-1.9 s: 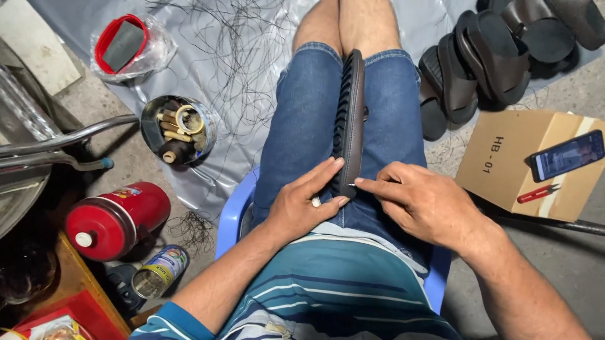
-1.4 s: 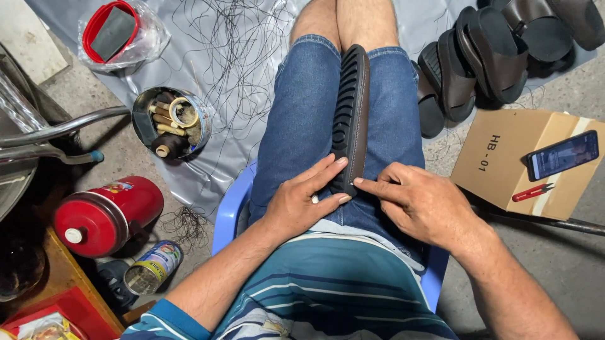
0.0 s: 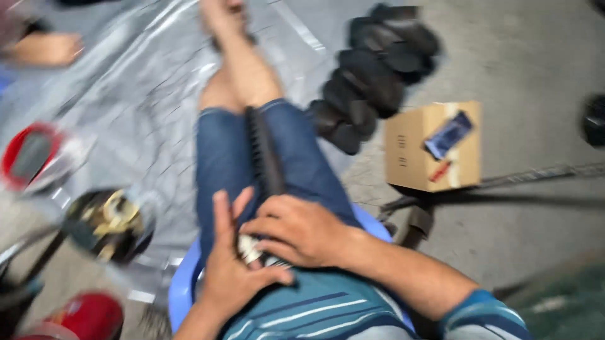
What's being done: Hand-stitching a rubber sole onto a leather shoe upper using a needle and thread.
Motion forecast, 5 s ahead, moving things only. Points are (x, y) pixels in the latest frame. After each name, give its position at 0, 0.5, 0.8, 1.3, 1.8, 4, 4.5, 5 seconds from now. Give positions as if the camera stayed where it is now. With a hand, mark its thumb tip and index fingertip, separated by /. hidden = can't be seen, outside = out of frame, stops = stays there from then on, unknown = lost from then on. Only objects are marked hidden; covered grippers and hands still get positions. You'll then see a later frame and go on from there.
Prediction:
brown leather sandal with black rubber sole: (265, 159) (281, 162) (286, 157) (284, 164) (265, 163) (294, 153) (267, 150) (250, 152)
stitching awl needle with wooden handle: hidden hidden hidden hidden (279, 214) hidden hidden (248, 61)
left hand: (285, 281)/(217, 196) (273, 253)/(235, 186) (269, 240)/(272, 224) (222, 236)/(225, 232) (249, 218)/(237, 209) (229, 198)/(227, 178) (281, 210)/(260, 171) (271, 210)/(250, 173)
right hand: (258, 245)/(245, 229) (276, 248)/(261, 230) (295, 217)/(292, 216) (296, 207)/(293, 208) (285, 220)/(280, 211) (335, 170)/(333, 149) (325, 157)/(325, 158) (249, 76)/(261, 68)

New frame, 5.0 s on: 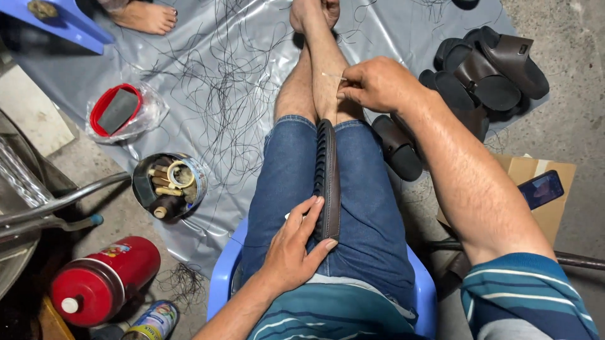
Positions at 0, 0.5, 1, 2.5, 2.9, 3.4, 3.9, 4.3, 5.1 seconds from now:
brown leather sandal with black rubber sole: (327, 181) (322, 185) (322, 198) (323, 186) stops
stitching awl needle with wooden handle: (342, 80) (341, 39) (417, 174) (336, 234) (337, 234) (332, 238) (334, 237) (336, 238) (374, 247)
black stitching thread: (336, 102) (333, 81) hidden hidden hidden hidden hidden hidden (347, 243)
left hand: (331, 242)/(319, 199) (327, 243)/(316, 200) (329, 250)/(319, 208) (325, 249)/(324, 215) (331, 248)/(328, 215) (326, 250)/(317, 211) (317, 262)/(322, 253) (321, 250)/(326, 224) (336, 245)/(339, 239)
right hand: (339, 96)/(353, 89) (335, 62)/(347, 54) (413, 186)/(411, 166) (361, 246)/(337, 234) (357, 244)/(339, 234) (343, 246)/(332, 235) (348, 244)/(338, 237) (343, 248)/(333, 238) (356, 263)/(352, 211)

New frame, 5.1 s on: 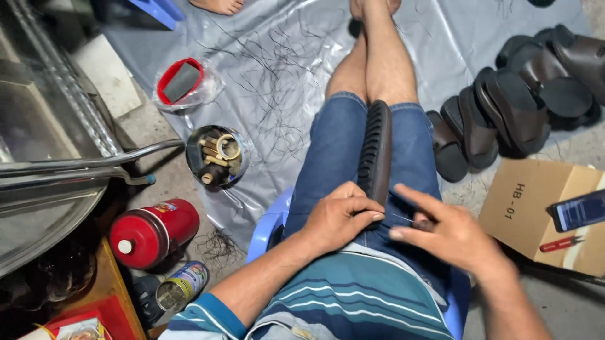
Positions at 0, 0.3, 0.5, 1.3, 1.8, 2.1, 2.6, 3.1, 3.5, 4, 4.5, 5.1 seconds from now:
stitching awl needle with wooden handle: (416, 224) (394, 235) (387, 217) (399, 224) (396, 200) (399, 200) (404, 214) (382, 204) (381, 204) (379, 202) (379, 201) (401, 205)
black stitching thread: (389, 216) (370, 227) (377, 216) (382, 217) (378, 200) (377, 197) (379, 207) hidden hidden hidden hidden hidden
left hand: (379, 216)/(383, 210) (369, 208)/(373, 201) (366, 224)/(371, 219) (361, 230)/(370, 228) (359, 231)/(374, 209) (346, 245)/(355, 251) (352, 218)/(365, 199) (364, 215)/(373, 182) (371, 218)/(376, 180) (371, 215)/(374, 176) (330, 219)/(325, 221) (355, 211)/(382, 192)
right hand: (396, 236)/(397, 188) (374, 241)/(369, 238) (389, 219)/(390, 216) (390, 229)/(389, 221) (384, 198)/(381, 196) (383, 197)/(382, 193) (387, 212)/(385, 209) (406, 212)/(385, 202) (404, 219)/(384, 207) (385, 206)/(379, 197) (390, 208)/(384, 204) (392, 211)/(383, 203)

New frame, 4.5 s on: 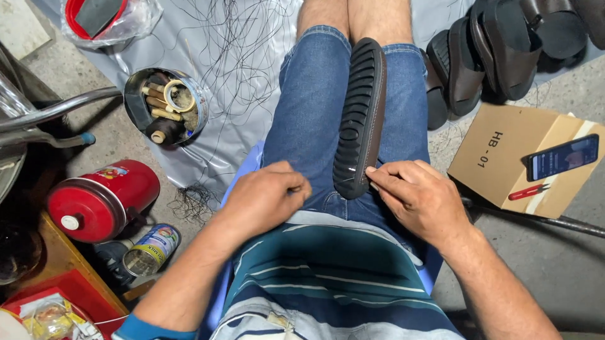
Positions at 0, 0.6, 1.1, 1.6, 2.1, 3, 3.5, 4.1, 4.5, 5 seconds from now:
brown leather sandal with black rubber sole: (360, 117) (362, 117) (370, 114) (378, 124) (369, 117) (364, 120) (361, 122) (361, 116) stops
stitching awl needle with wooden handle: (364, 173) (389, 177) (411, 181) (391, 177) (599, 162) (385, 168) (395, 173) (367, 167) stops
black stitching thread: hidden hidden (387, 182) (368, 173) hidden hidden hidden hidden hidden hidden
left hand: (307, 194)/(302, 196) (337, 187)/(368, 162) (372, 179)/(378, 173) (360, 188)/(365, 181) (353, 187)/(358, 186) (346, 220)/(356, 188) (330, 192)/(344, 174) (353, 189)/(354, 167) (352, 186)/(353, 171) (351, 183)/(356, 169)
right hand: (376, 181)/(370, 176) (378, 184)/(369, 175) (417, 193)/(402, 156) (389, 178)/(387, 175) outside (372, 160)/(370, 157) (376, 172)/(373, 165) (394, 175)/(371, 166) (392, 177)/(369, 166) (385, 181)/(367, 168)

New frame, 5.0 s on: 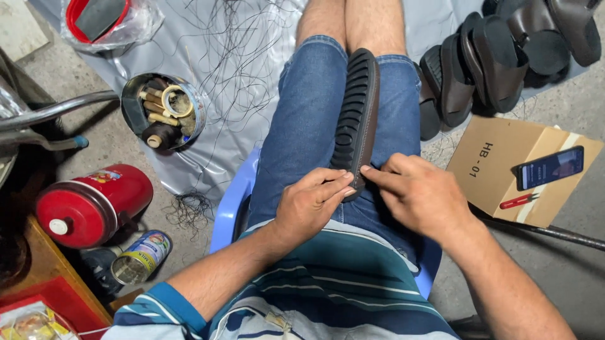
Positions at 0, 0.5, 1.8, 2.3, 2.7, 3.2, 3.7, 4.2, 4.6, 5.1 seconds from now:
stitching awl needle with wooden handle: (361, 173) (358, 171) (392, 165) (393, 178) (389, 190) (388, 182) (431, 164) (378, 155) (394, 152) (382, 176)
black stitching thread: hidden hidden (382, 171) (367, 179) (360, 182) (358, 192) hidden hidden hidden hidden
left hand: (349, 188)/(354, 173) (349, 192)/(354, 177) (374, 188)/(379, 162) (358, 175)/(362, 168) (351, 175)/(354, 172) (351, 195)/(356, 192) (340, 194)/(346, 179) (329, 197)/(333, 191) (346, 230)/(360, 187) (331, 188)/(346, 172)
right hand: (382, 186)/(364, 173) (367, 175)/(362, 168) (427, 187)/(396, 158) (377, 174)/(375, 177) (367, 192)/(364, 187) (364, 192)/(367, 194) (417, 174)/(415, 172) (364, 147)/(361, 146) (373, 151)/(376, 141) (363, 179)/(366, 175)

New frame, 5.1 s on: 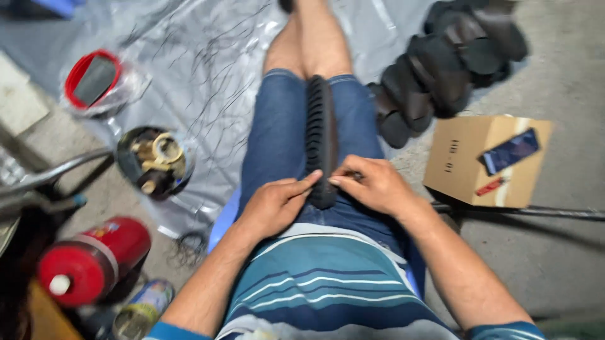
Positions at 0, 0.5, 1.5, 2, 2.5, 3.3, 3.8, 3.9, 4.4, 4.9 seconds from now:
brown leather sandal with black rubber sole: (320, 140) (328, 166) (317, 155) (317, 156) (317, 157) (318, 150) (320, 156) (322, 156) (325, 159) (328, 147)
stitching awl needle with wooden handle: (350, 176) (355, 219) (330, 205) (329, 200) (330, 203) (333, 199) (348, 195) (351, 195) (364, 191) (373, 189)
black stitching thread: hidden hidden hidden hidden hidden hidden hidden hidden (345, 199) (361, 199)
left hand: (307, 194)/(319, 178) (332, 239)/(322, 192) (318, 225)/(314, 203) (318, 219)/(313, 204) (318, 219)/(316, 205) (320, 218)/(323, 206) (310, 232)/(319, 226) (316, 212)/(324, 202) (320, 216)/(338, 190) (347, 213)/(349, 205)
right hand: (334, 181)/(336, 177) (337, 220)/(348, 220) (353, 216)/(336, 206) (357, 214)/(334, 200) (356, 215)/(334, 201) (340, 204)/(336, 197) (346, 208)/(335, 201) (349, 211)/(334, 201) (400, 219)/(370, 187) (406, 213)/(376, 183)

